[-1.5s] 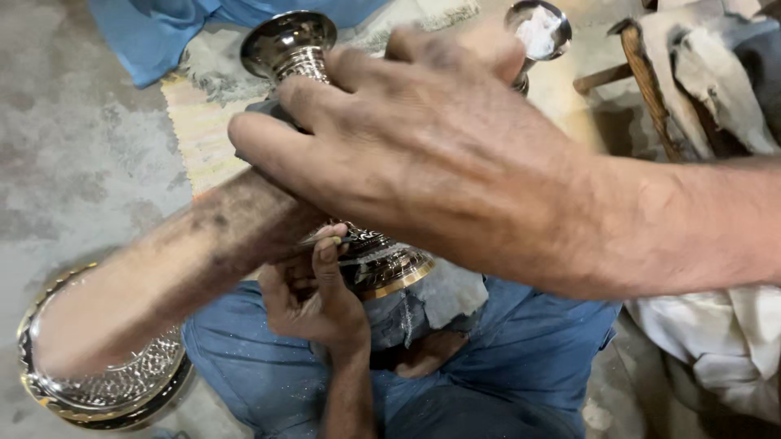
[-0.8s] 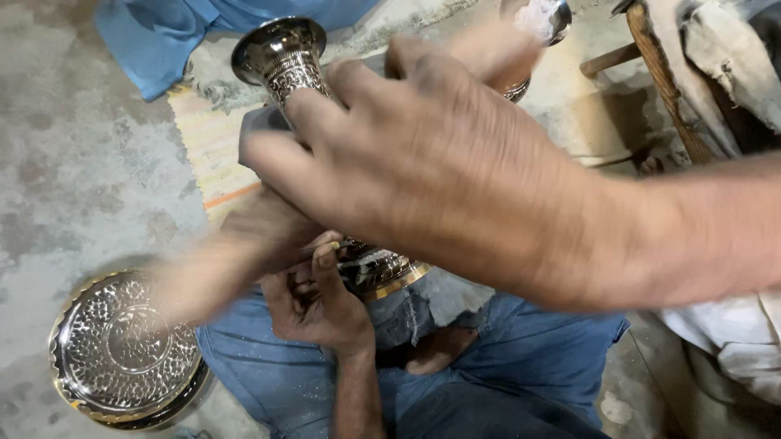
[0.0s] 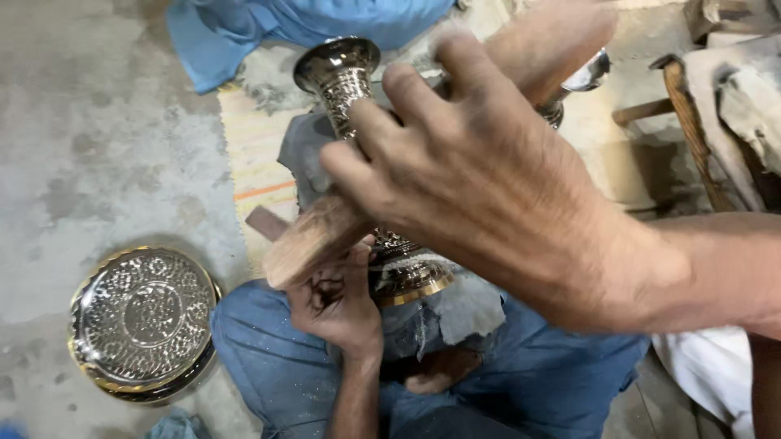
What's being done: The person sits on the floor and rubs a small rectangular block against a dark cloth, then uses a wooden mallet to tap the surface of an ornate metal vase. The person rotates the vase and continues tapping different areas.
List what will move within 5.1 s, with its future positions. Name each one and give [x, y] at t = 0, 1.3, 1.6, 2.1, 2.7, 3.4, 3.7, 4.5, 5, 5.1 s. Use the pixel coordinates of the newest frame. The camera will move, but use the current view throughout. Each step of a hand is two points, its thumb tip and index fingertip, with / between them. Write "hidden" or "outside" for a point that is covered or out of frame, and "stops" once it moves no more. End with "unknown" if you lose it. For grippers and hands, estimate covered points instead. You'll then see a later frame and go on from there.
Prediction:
wooden mallet stick: [433, 146] [416, 143] [419, 111] [468, 130] [500, 144] [498, 153] [480, 152] [526, 162] [530, 173] [504, 192]
small metal chisel: hidden [294, 136] [367, 228] [373, 231] hidden hidden hidden hidden hidden hidden
left hand: [356, 249]/[327, 241] [318, 126]/[295, 120] [383, 239]/[358, 220] [385, 236]/[366, 226] [381, 238]/[359, 228] [381, 237]/[362, 232] [384, 235]/[358, 221] [374, 247]/[354, 232] [388, 257]/[371, 241] [408, 268]/[337, 250]
right hand: [405, 166]/[408, 145] [412, 182]/[398, 153] [425, 161]/[432, 102] [461, 117]/[470, 85] [482, 130]/[499, 102] [494, 132]/[504, 118] [480, 151]/[497, 123] [517, 141]/[527, 130] [516, 150]/[533, 139] [516, 167]/[526, 145]

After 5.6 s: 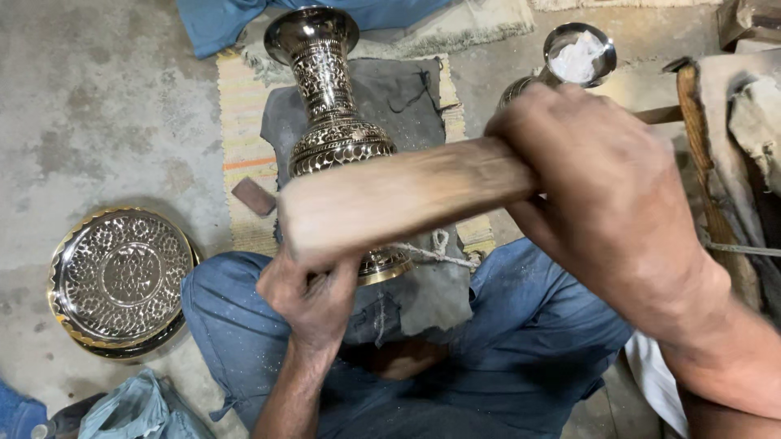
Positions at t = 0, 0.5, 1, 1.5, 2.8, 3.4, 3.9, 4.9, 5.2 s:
wooden mallet stick: [470, 174] [448, 166] [388, 154] [420, 148] [428, 146] [460, 153] [394, 73] [425, 102] [436, 133]
small metal chisel: hidden hidden hidden hidden hidden hidden [265, 238] [359, 174] [360, 184]
left hand: [357, 234]/[325, 219] [342, 227]/[317, 212] [343, 219]/[324, 216] [345, 223]/[329, 218] [354, 223]/[335, 210] [351, 237]/[327, 231] [292, 230]/[261, 230] [348, 205]/[347, 175] [358, 210]/[357, 177]
right hand: [483, 167]/[497, 141] [452, 170]/[450, 122] [411, 151]/[421, 109] [437, 153]/[449, 112] [451, 133]/[463, 98] [443, 147]/[441, 115] [385, 143]/[397, 58] [430, 145]/[440, 95] [438, 135]/[441, 102]

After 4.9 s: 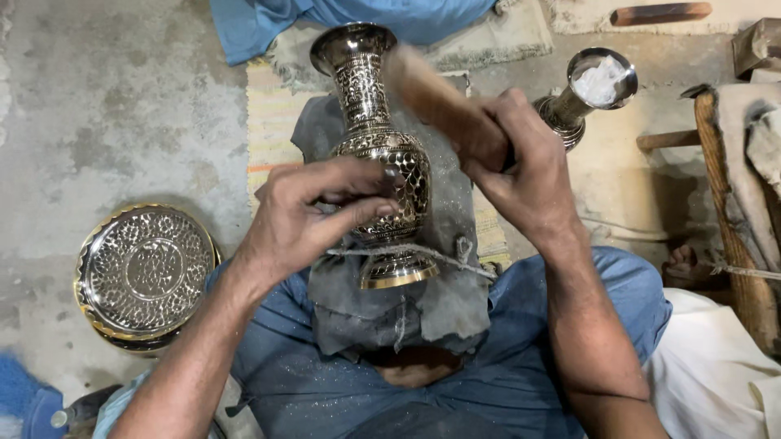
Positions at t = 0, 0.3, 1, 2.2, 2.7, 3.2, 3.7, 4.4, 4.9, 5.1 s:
wooden mallet stick: [458, 116] [466, 145] [574, 102] [533, 126] [479, 172] [481, 170] [505, 193] [535, 185] [553, 155] [476, 181]
small metal chisel: [390, 180] [392, 190] [408, 185] [416, 190] [417, 200] [419, 211] [420, 221] [410, 207] [412, 218] [396, 208]
left hand: [378, 210]/[379, 182] [388, 215]/[389, 183] [391, 218]/[397, 183] [393, 216]/[406, 185] [388, 219]/[401, 188] [385, 219]/[397, 186] [389, 240]/[411, 215] [388, 228]/[401, 203] [383, 236]/[403, 207] [384, 224]/[398, 208]
right hand: [459, 156]/[473, 109] [467, 147]/[474, 116] [494, 119]/[507, 121] [485, 141]/[528, 102] [464, 130]/[481, 130] [477, 132]/[489, 127] [471, 130]/[498, 133] [486, 120]/[519, 123] [484, 112]/[510, 110] [464, 129]/[486, 126]

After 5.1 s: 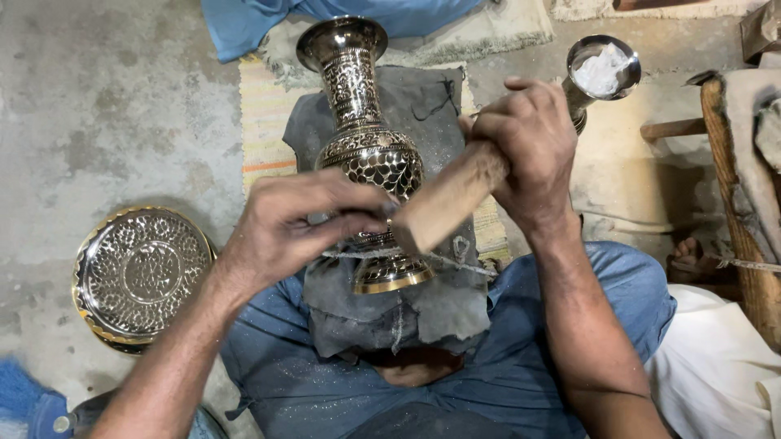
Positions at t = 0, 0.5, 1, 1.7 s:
wooden mallet stick: [470, 179] [480, 132] [528, 104] [522, 116]
small metal chisel: [388, 210] [390, 182] [398, 172] [396, 175]
left hand: [376, 227]/[390, 210] [387, 211]/[387, 178] stops
right hand: [456, 126]/[479, 122] [479, 123]/[491, 102] [487, 144]/[522, 129] [482, 151]/[514, 136]

